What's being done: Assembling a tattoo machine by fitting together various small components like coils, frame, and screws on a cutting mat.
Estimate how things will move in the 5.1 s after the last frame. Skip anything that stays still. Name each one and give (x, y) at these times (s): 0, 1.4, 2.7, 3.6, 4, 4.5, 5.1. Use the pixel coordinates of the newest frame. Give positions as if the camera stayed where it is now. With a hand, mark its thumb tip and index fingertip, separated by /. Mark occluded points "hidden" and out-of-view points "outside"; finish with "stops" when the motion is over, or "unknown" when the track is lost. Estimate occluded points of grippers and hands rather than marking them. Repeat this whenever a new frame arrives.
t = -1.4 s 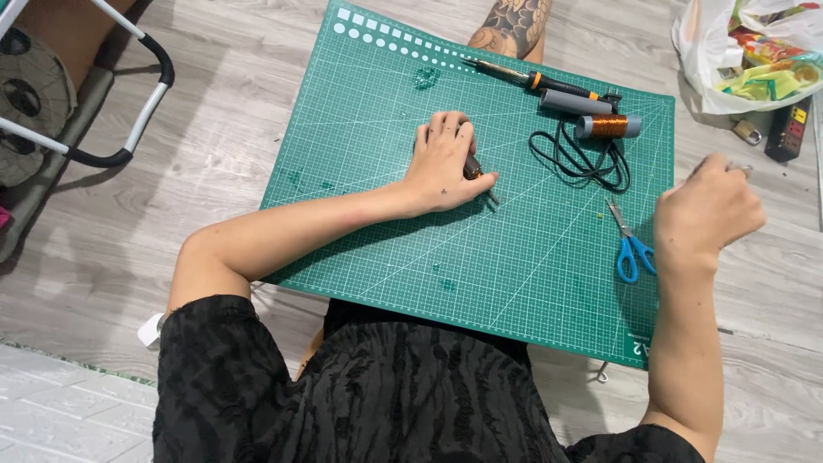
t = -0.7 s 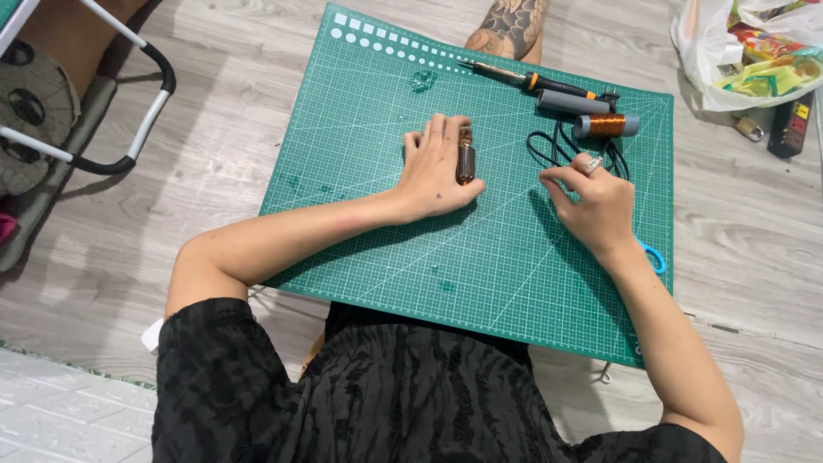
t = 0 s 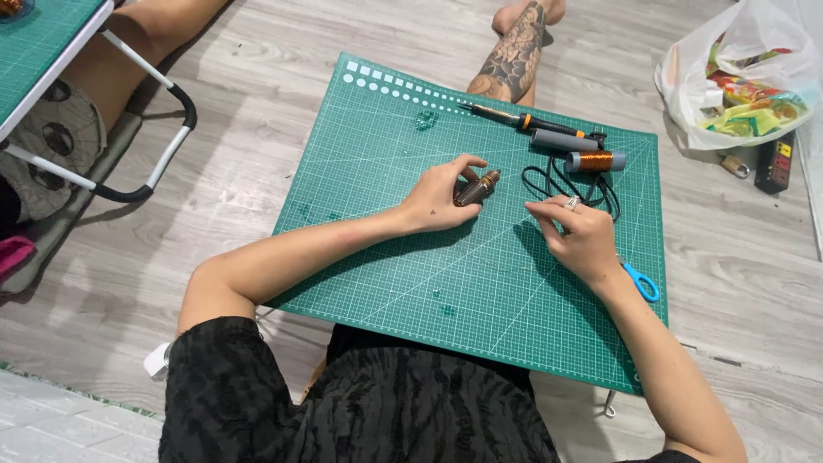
left hand: (475, 207)/(486, 166) (500, 225)/(499, 201) (492, 225)/(496, 200) (491, 214)/(494, 194) (491, 212)/(493, 192) (496, 203)/(496, 197) (497, 202)/(504, 199)
right hand: (538, 211)/(528, 210) (509, 227)/(505, 225) (506, 224)/(508, 227) (521, 215)/(517, 220) (540, 203)/(540, 205) (532, 203)/(535, 206) (517, 209)/(521, 214)

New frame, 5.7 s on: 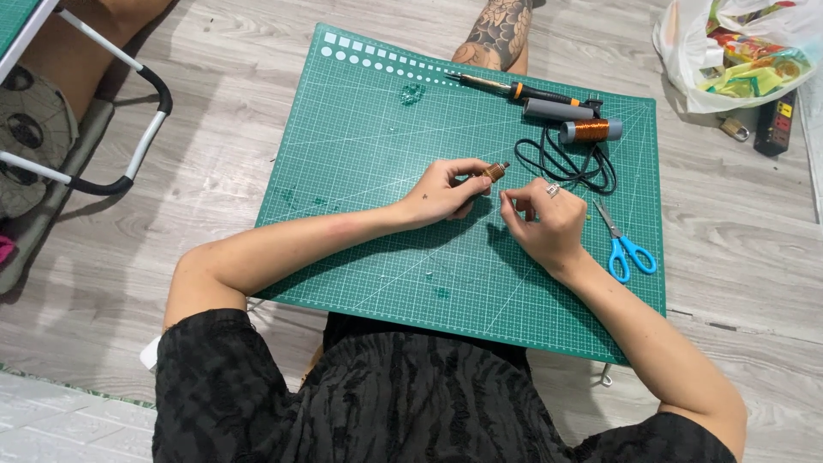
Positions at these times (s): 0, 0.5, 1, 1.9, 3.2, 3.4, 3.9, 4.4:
motor armature with copper windings: (468, 186) (468, 189) (470, 190) (470, 193) (467, 212) (466, 203) (461, 185) (459, 188)
left hand: (484, 175)/(497, 177) (482, 182)/(490, 192) (484, 182)/(488, 198) (484, 184)/(487, 199) (479, 215)/(481, 199) (477, 204)/(479, 186) (478, 190)/(472, 178) (476, 180)/(476, 176)
right hand: (506, 187)/(510, 190) (509, 185)/(510, 192) (501, 189)/(505, 195) (497, 208)/(495, 206) (496, 199)/(497, 200) (488, 202)/(486, 204) (498, 203)/(484, 197) (499, 202)/(486, 192)

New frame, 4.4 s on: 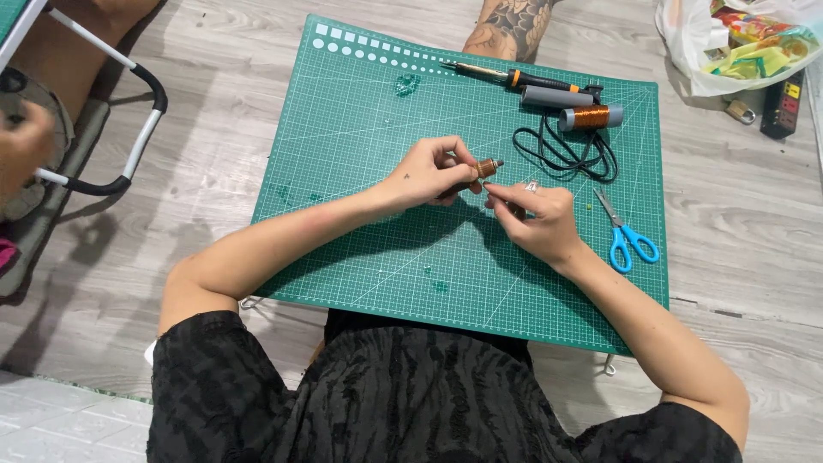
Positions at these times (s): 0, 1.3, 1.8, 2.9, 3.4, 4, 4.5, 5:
motor armature with copper windings: (457, 181) (459, 195) (459, 206) (452, 175) (460, 205) (454, 185) (459, 195) (457, 218)
left hand: (473, 173)/(474, 169) (473, 184)/(479, 175) (470, 211)/(480, 191) (475, 172)/(482, 160) (480, 204)/(484, 191) (470, 187)/(473, 176) (475, 182)/(483, 173) (471, 230)/(485, 200)
right hand: (498, 194)/(483, 185) (503, 197)/(495, 191) (490, 206)/(490, 209) (491, 207)/(480, 209) (501, 193)/(497, 194) (488, 208)/(481, 206) (492, 202)/(483, 198) (484, 212)/(494, 213)

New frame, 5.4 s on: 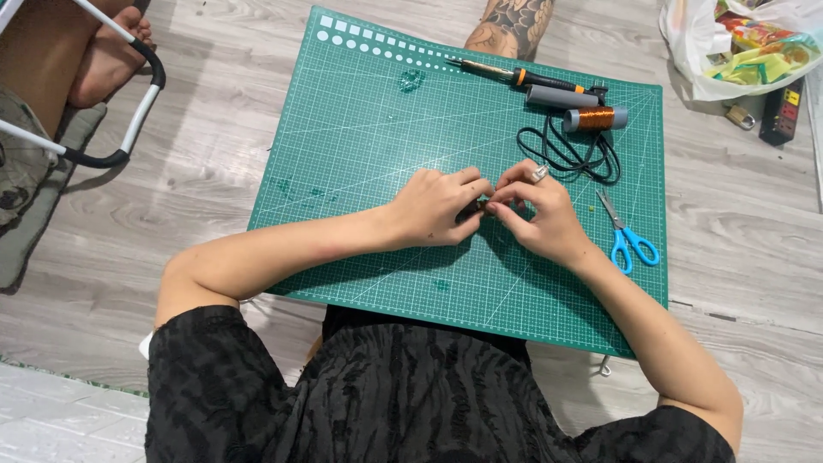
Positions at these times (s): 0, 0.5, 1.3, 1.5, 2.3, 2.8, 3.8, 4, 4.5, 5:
motor armature with copper windings: (468, 208) (468, 209) (465, 237) (467, 241) (472, 200) (448, 162) (434, 152) (426, 140) (417, 127) (404, 115)
left hand: (477, 212)/(483, 192) (480, 207)/(480, 199) (478, 245)/(489, 246) (483, 240)/(491, 238) (479, 167)/(489, 170) (442, 134)/(445, 137) (422, 128)/(424, 128) (417, 115)/(419, 117) (407, 103)/(418, 106) (392, 95)/(410, 95)
right hand: (491, 203)/(493, 205) (494, 211)/(497, 205) (499, 227)/(499, 228) (502, 213)/(500, 211) (477, 213)/(495, 210) (458, 239)/(451, 226) (488, 203)/(473, 203) (483, 220)/(470, 232) (481, 264)/(472, 262) (480, 262)/(473, 250)

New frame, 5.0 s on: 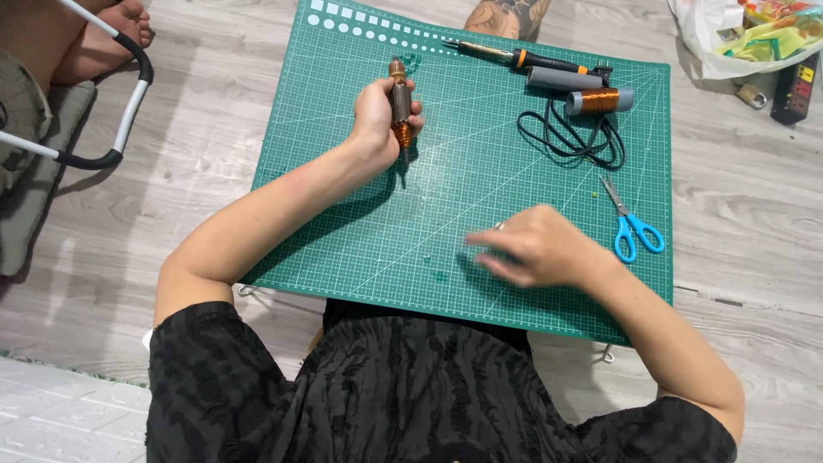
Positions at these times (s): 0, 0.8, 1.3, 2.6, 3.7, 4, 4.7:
motor armature with copper windings: (401, 103) (398, 95) (386, 88) (392, 102) (456, 208) (456, 210) (465, 198)
left hand: (389, 82)/(407, 82) (386, 75)/(392, 76) (370, 66)/(388, 73) (402, 76)/(408, 79) (477, 194)/(480, 196) (478, 202)/(483, 201) (490, 204)/(487, 184)
right hand: (479, 254)/(472, 242) (506, 276)/(470, 268) (540, 271)/(494, 253) (630, 219)/(619, 216) (502, 222)/(492, 207) (509, 194)/(504, 186) (499, 189)/(493, 194)

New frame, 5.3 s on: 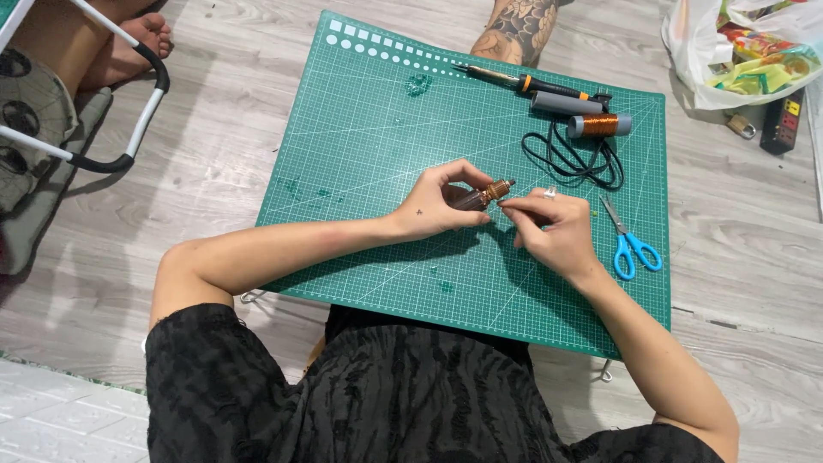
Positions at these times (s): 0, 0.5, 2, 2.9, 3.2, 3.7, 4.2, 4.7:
motor armature with copper windings: (471, 202) (475, 233) (477, 210) (482, 222) (482, 212) (483, 215) (485, 214) (478, 202)
left hand: (490, 216)/(490, 183) (490, 247)/(504, 227) (493, 223)/(502, 196) (495, 231)/(507, 196) (493, 222)/(490, 198) (496, 227)/(499, 202) (497, 226)/(495, 201) (494, 210)/(496, 191)
right hand: (508, 209)/(501, 209) (516, 214)/(514, 206) (511, 222)/(511, 227) (514, 214)/(514, 216) (518, 215)/(515, 215) (523, 216)/(513, 213) (517, 221)/(513, 220) (524, 212)/(519, 219)

